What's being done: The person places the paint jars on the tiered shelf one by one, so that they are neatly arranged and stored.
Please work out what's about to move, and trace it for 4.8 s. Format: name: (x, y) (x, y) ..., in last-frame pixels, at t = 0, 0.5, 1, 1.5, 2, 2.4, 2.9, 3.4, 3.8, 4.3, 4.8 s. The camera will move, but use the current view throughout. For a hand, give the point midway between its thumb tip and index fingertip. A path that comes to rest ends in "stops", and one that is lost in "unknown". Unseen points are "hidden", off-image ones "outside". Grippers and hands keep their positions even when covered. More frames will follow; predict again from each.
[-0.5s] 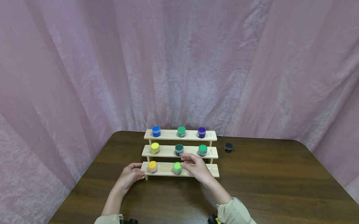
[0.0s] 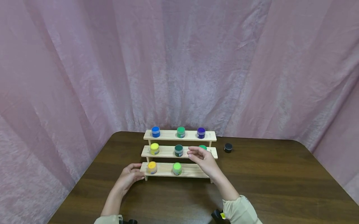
right hand: (187, 151) (202, 141) (214, 139) (224, 140) (230, 144) (232, 145) (229, 145) (228, 146) (227, 146) (229, 146) (234, 145)

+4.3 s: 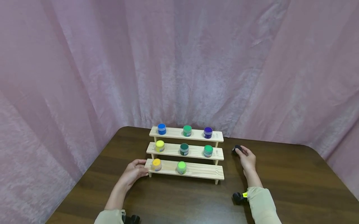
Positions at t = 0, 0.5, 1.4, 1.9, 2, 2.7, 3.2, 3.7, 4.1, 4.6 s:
black paint jar: (236, 150) (240, 150) (235, 141) (231, 140) (228, 140) (214, 149) (210, 154) (209, 163) (208, 167) (207, 170)
right hand: (236, 147) (241, 147) (236, 137) (231, 136) (228, 137) (213, 147) (209, 153) (207, 161) (205, 164) (206, 168)

